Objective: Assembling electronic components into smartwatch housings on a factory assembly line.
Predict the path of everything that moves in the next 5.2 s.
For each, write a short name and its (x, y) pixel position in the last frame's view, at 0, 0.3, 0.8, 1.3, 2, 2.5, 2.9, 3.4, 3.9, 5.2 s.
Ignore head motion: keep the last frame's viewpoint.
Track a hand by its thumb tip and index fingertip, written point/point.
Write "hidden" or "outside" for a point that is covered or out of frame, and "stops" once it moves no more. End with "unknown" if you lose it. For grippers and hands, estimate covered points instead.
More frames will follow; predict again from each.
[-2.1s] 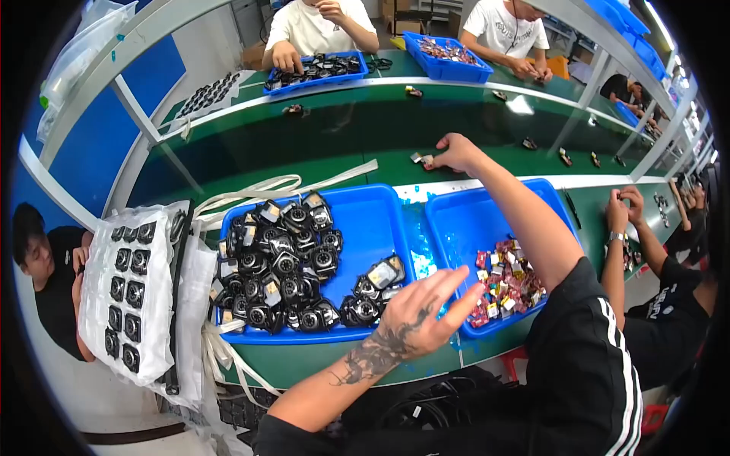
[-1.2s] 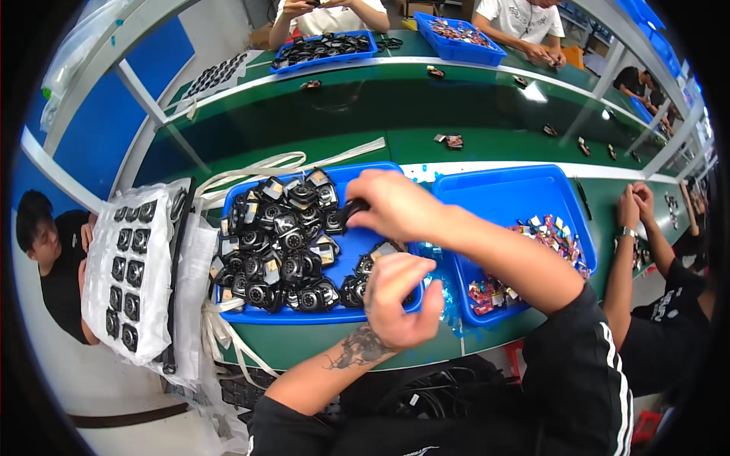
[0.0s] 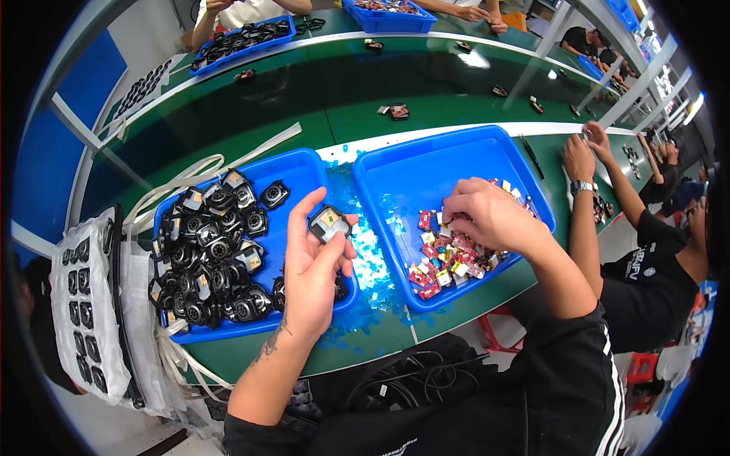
black smartwatch housing: (328, 225) (336, 231) (339, 236) (348, 252) (329, 244) (324, 226) (333, 223) (343, 225) (345, 228) (355, 237)
red circuit board with battery: hidden (450, 212) (462, 191) (395, 266) (374, 245) (350, 249) (355, 242) (362, 247) (363, 249) (379, 246)
left hand: (339, 230)/(331, 197) (356, 237)/(364, 219) (376, 248)/(381, 234) (403, 263)/(397, 252) (379, 250)/(392, 247) (352, 239)/(324, 182) (361, 240)/(350, 191) (368, 248)/(362, 192) (370, 252)/(366, 199) (383, 261)/(387, 242)
right hand: (457, 227)/(454, 219) (463, 219)/(461, 211) (472, 192)/(473, 188) (399, 244)/(403, 237) (386, 232)/(376, 224) (376, 241)/(370, 229) (369, 232)/(365, 219) (372, 232)/(371, 225) (373, 234)/(379, 230) (402, 246)/(398, 238)

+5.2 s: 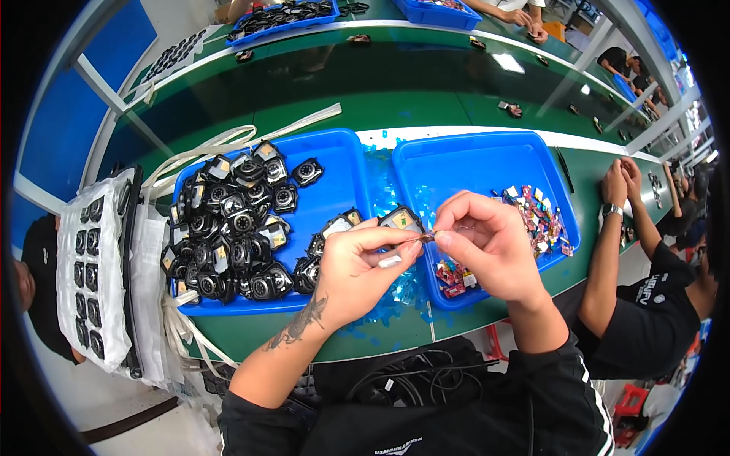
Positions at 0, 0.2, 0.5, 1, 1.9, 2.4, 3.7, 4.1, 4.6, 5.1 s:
black smartwatch housing: (400, 225) (399, 217) (405, 223) (382, 215) (502, 103) stops
red circuit board with battery: (422, 237) (413, 232) (410, 231) (383, 224) (503, 105) stops
black smartwatch housing: (307, 172) (307, 172) (307, 172) (307, 172) (305, 173) (357, 203) (387, 224) (367, 214) (383, 202) (390, 201)
red circuit board with battery: hidden hidden hidden hidden hidden hidden (423, 237) (398, 222) (409, 223) (403, 236)
left hand: (414, 253)/(421, 234) (415, 246)/(421, 216) (415, 244)/(419, 200) (400, 235)/(386, 180) (381, 258)/(345, 229) (352, 193)/(362, 182) (420, 244)/(418, 236) (402, 230)/(405, 229) (388, 226)/(384, 173) (398, 230)/(395, 184)
right hand: (439, 240)/(435, 231) (426, 238)/(431, 221) (425, 227)/(440, 212) (409, 227)/(409, 183) (314, 187)/(313, 169) (365, 184)/(377, 189) (425, 238)/(435, 232) (431, 231)/(423, 220) (422, 227)/(423, 216) (402, 217)/(401, 209)

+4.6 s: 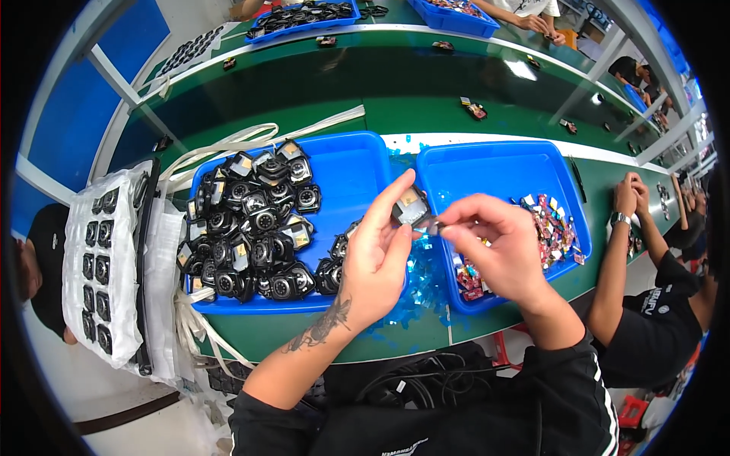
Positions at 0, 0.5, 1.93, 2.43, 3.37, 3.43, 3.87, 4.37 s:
black smartwatch housing: (409, 206) (416, 207) (427, 232) (426, 243) (443, 110) stops
red circuit board with battery: (433, 228) (427, 240) (448, 248) (430, 250) (443, 113) stops
black smartwatch housing: (308, 197) (308, 197) (308, 197) (308, 197) (308, 197) (299, 201) (311, 192) (375, 223)
left hand: (411, 230)/(409, 178) (421, 235)/(419, 189) (427, 260)/(438, 244) (439, 257)/(449, 221) (459, 297)/(486, 292) (456, 296)/(481, 293) (340, 241)/(282, 213) (365, 200)/(368, 185)
right hand: (445, 233)/(446, 222) (427, 222)/(426, 215) (453, 253)/(459, 237) (445, 241)/(460, 212) (322, 199)/(316, 176) (306, 219)/(299, 191) (320, 196)/(311, 174) (463, 250)/(466, 229)

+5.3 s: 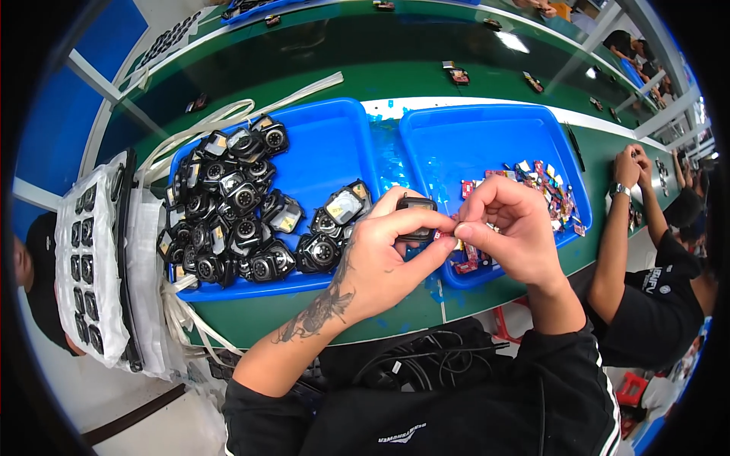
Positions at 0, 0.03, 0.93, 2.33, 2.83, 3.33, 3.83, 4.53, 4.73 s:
black smartwatch housing: (415, 218) (414, 218) (384, 199) (421, 189) (410, 182) (421, 210) (421, 194) (410, 189) (406, 71)
red circuit board with battery: (449, 234) (448, 233) (425, 206) (434, 229) (435, 213) (450, 221) (434, 211) (407, 198) (407, 75)
left hand: (447, 247)/(450, 226) (445, 245)/(447, 226) (421, 218)/(421, 214) (414, 221)/(417, 160) (409, 216)/(433, 189) (428, 234)/(435, 220) (425, 229)/(433, 193) (416, 213)/(402, 156) (415, 216)/(426, 173)
right hand: (457, 230)/(469, 220) (454, 229)/(467, 220) (443, 199)/(433, 183) (422, 198)/(450, 190) (449, 221)/(449, 205) (460, 228)/(461, 214) (446, 211)/(459, 194) (429, 190)/(427, 150) (414, 82)/(414, 60)

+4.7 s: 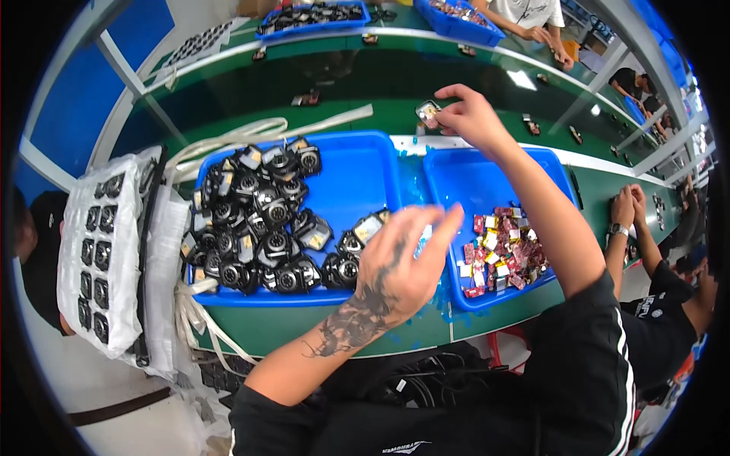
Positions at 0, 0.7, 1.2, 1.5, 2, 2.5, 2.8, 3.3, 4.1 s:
black smartwatch housing: (430, 114) (459, 115) stops
red circuit board with battery: (432, 119) (460, 117) stops
black smartwatch housing: (370, 229) (370, 229) (415, 178) (399, 217) (402, 222) (428, 239) (425, 243) (418, 239) (414, 233)
red circuit board with battery: hidden hidden hidden hidden (482, 223) (479, 264) (465, 268) (457, 256) (448, 244)
left hand: (434, 245)/(448, 208) (448, 314)/(486, 291) (416, 224)/(387, 190) (395, 202)/(410, 194) (407, 215)/(402, 197) (453, 264)/(459, 248) (452, 272)/(450, 260) (446, 264)/(446, 253) (443, 253)/(442, 247)
right hand: (434, 124)/(435, 103) (375, 206)/(367, 189) (413, 175)/(423, 174) (473, 215)/(473, 209) (494, 233)/(497, 228) (479, 254)/(483, 247) (465, 254)/(471, 250) (459, 249)/(466, 240) (450, 232)/(438, 222)

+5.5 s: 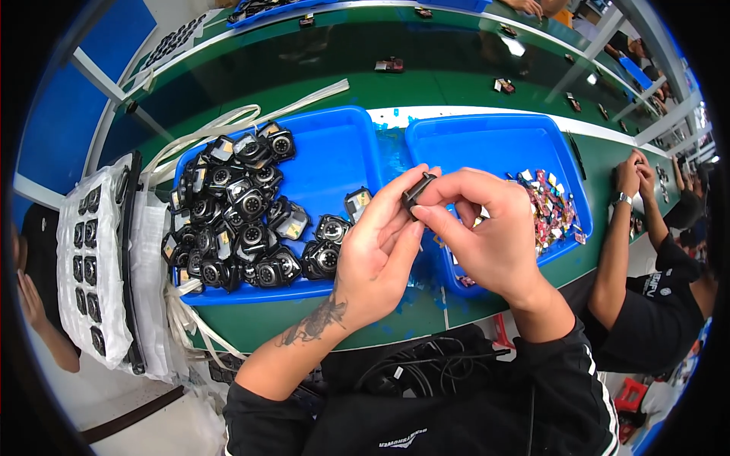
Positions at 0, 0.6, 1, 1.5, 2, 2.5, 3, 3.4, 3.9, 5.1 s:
black smartwatch housing: (419, 192) (406, 183) (418, 195) (423, 206) (428, 219) (434, 215) (434, 215) (428, 216) (421, 85) (442, 76)
red circuit board with battery: (429, 222) (428, 211) (432, 229) (438, 233) (450, 233) (437, 228) (443, 225) (430, 226) (420, 89) (444, 78)
black smartwatch housing: (357, 203) (357, 203) (357, 203) (357, 203) (357, 203) (357, 203) (357, 203) (357, 203) (357, 203) (365, 183)
left hand: (419, 226)/(417, 166) (408, 215)/(400, 157) (417, 236)/(434, 186) (425, 238)/(440, 209) (431, 245)/(440, 229) (432, 242)/(445, 203) (433, 239)/(446, 201) (426, 236)/(427, 179) (456, 262)/(484, 255) (367, 181)/(380, 167)
right hand: (426, 207)/(430, 200) (445, 216)/(455, 194) (451, 233)/(435, 215) (453, 237)/(456, 230) (462, 234)/(461, 223) (449, 226)/(465, 205) (451, 228)/(467, 203) (440, 230)/(451, 199) (418, 90)/(427, 77) (392, 171)/(399, 162)

